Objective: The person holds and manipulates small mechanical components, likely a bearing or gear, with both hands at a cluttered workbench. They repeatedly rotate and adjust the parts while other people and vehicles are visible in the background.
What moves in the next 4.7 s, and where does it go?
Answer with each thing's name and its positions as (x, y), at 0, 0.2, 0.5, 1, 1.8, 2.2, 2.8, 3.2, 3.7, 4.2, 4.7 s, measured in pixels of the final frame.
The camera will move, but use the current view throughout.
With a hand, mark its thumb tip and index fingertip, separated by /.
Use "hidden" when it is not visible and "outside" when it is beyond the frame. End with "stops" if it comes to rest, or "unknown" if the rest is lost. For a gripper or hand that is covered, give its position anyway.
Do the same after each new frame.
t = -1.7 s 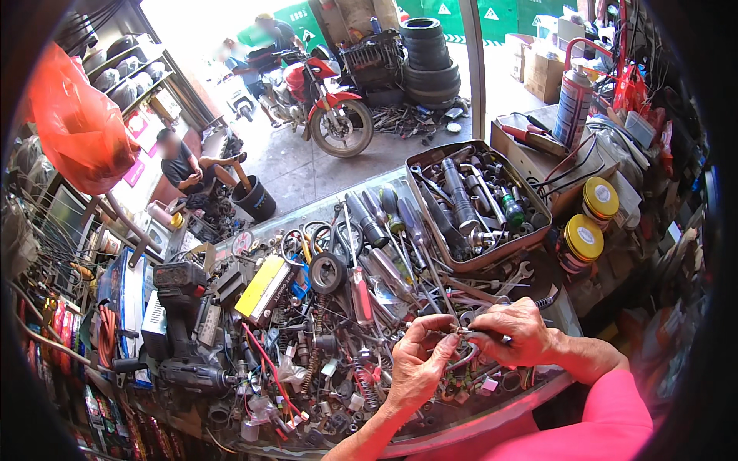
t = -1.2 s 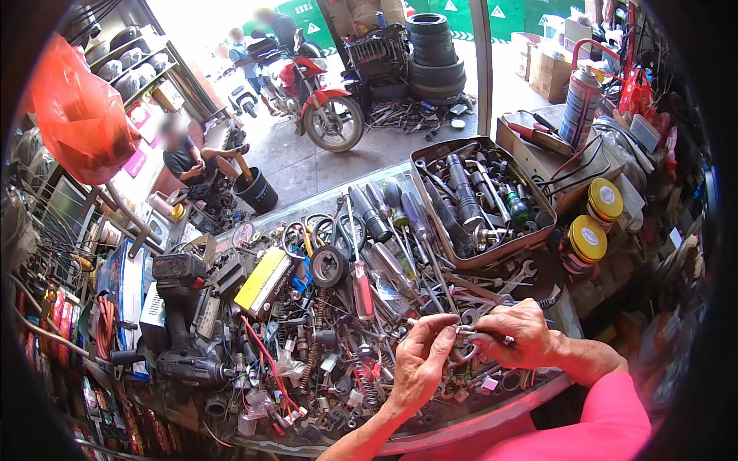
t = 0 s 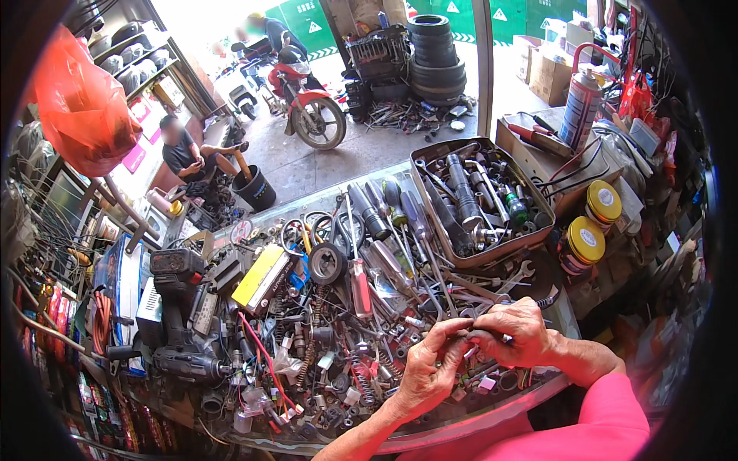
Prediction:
left hand: (464, 343)/(468, 321) (459, 339)/(464, 322) (450, 330)/(454, 314) (458, 337)/(458, 318) stops

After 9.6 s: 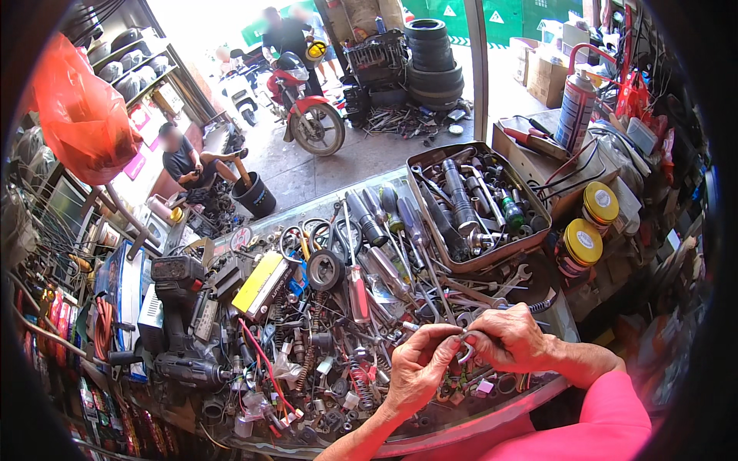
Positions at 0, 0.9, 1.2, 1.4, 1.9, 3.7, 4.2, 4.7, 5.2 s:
left hand: (456, 344)/(458, 331) (463, 345)/(459, 333) (453, 345)/(453, 341) (460, 347)/(452, 327) (453, 342)/(448, 319) (453, 341)/(445, 312) (450, 336)/(446, 312) (454, 331)/(450, 307) (449, 329)/(444, 309)

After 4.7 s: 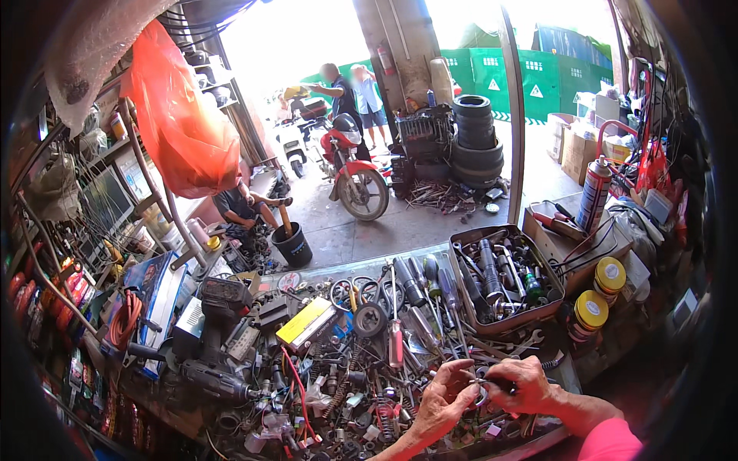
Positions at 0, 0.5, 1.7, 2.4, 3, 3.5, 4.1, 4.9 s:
left hand: (474, 379)/(472, 360) (469, 378)/(467, 362) (467, 385)/(464, 365) (465, 383)/(458, 368) (470, 385)/(462, 366) (468, 383)/(463, 369) (472, 389)/(466, 368) (478, 388)/(469, 360)

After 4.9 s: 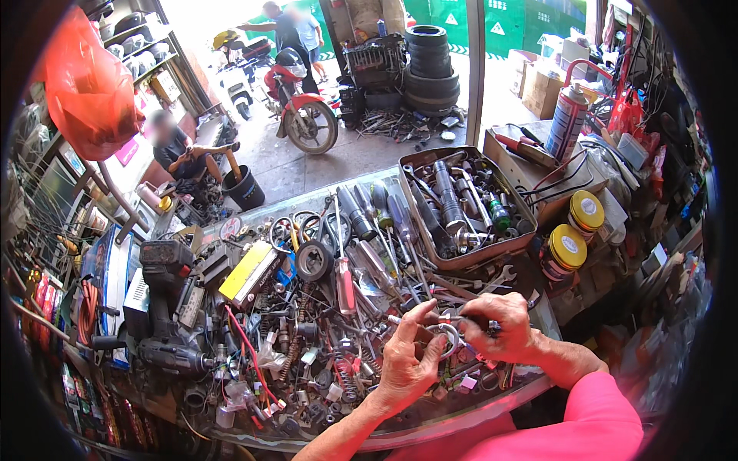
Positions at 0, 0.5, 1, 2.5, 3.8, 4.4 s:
small dark tool with metal end: (485, 324) (493, 322) (491, 325) (476, 335) (468, 342) (476, 334)
left hand: (445, 336)/(431, 303) (449, 336)/(427, 300) (448, 338)/(427, 301) (433, 330)/(433, 326) (429, 334)/(413, 311) (436, 339)/(435, 322)
right hand: (463, 326)/(465, 315) (468, 320)/(470, 311) (466, 325)/(467, 314) (455, 336)/(455, 322) (448, 341)/(452, 328) (454, 336)/(453, 321)

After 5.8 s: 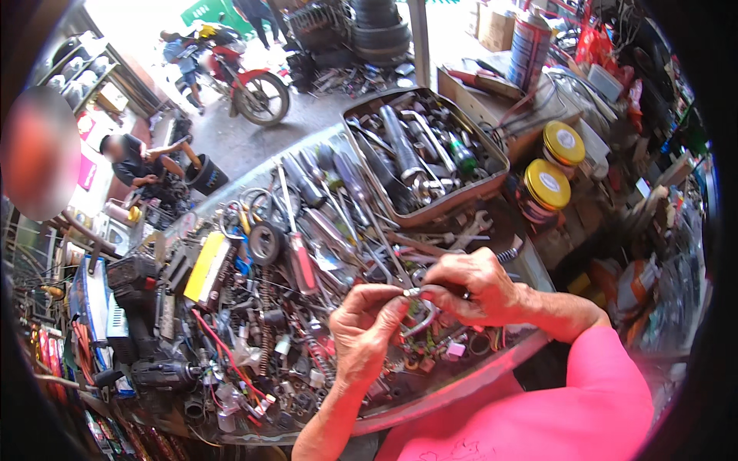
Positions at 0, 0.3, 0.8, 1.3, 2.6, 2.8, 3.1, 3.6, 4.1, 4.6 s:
small dark tool with metal end: (457, 292) (461, 290) (456, 296) (463, 285) (453, 308) (455, 308) (455, 304) (456, 297) stops
right hand: (430, 300)/(429, 282) (428, 302)/(427, 275) (426, 303)/(424, 287) (434, 284)/(434, 276) (425, 305)/(434, 293) (425, 305)/(434, 293) (427, 306)/(434, 293) (432, 302)/(430, 284) (429, 307)/(428, 287) (426, 314)/(429, 286)

